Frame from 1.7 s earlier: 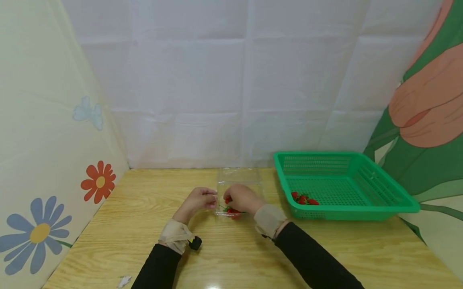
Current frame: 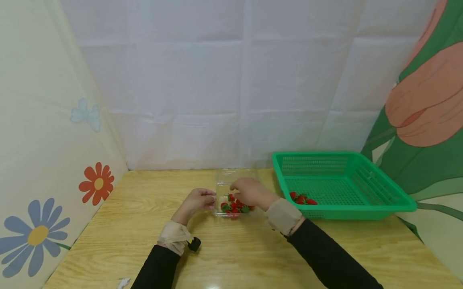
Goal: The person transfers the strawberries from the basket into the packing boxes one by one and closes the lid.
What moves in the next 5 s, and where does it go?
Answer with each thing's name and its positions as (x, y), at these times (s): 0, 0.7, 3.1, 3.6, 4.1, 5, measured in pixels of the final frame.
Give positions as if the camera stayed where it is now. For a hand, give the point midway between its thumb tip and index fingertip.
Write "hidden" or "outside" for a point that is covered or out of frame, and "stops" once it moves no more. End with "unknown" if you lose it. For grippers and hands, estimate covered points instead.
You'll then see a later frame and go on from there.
red strawberry with green leaves: (311, 202) (311, 202) (311, 202) (314, 196) (316, 190) (252, 179)
right hand: (242, 194) (295, 179) unknown

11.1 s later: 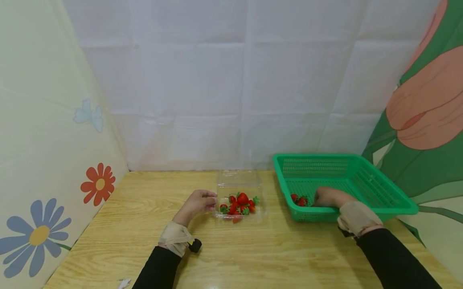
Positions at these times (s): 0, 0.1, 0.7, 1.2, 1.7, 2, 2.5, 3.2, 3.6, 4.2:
red strawberry with green leaves: hidden hidden (315, 194) (295, 182) (261, 192) (255, 197) (252, 211) hidden hidden hidden

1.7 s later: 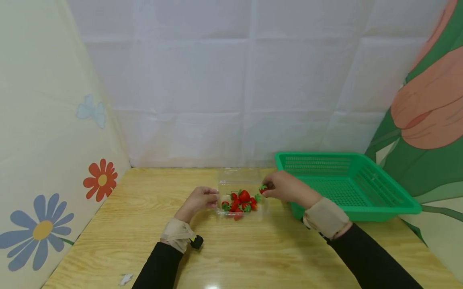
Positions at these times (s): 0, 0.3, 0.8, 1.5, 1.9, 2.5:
red strawberry with green leaves: (263, 190) (256, 194) (253, 209) hidden hidden hidden
right hand: (273, 194) (265, 201) (264, 209) stops

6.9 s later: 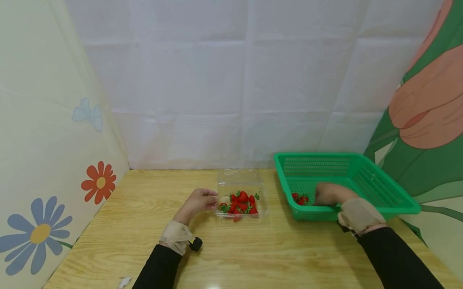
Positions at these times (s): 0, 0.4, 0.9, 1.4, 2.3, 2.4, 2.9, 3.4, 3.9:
red strawberry with green leaves: hidden (313, 194) (289, 182) (257, 191) (245, 203) stops
right hand: (327, 204) (327, 198) (296, 186) (272, 195) (263, 203) (263, 203) (261, 205) (265, 194) (291, 180)

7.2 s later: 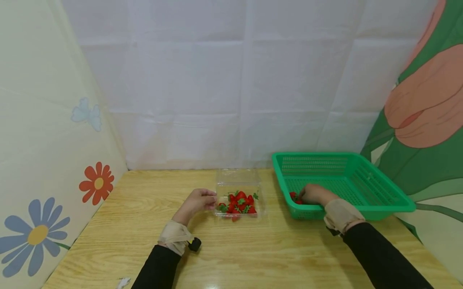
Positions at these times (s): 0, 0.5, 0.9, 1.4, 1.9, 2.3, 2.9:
red strawberry with green leaves: (300, 198) (301, 197) (304, 182) (278, 177) (241, 190) (231, 196) (231, 198)
right hand: (310, 199) (314, 196) (311, 185) (283, 178) (248, 191) (239, 199) (239, 203)

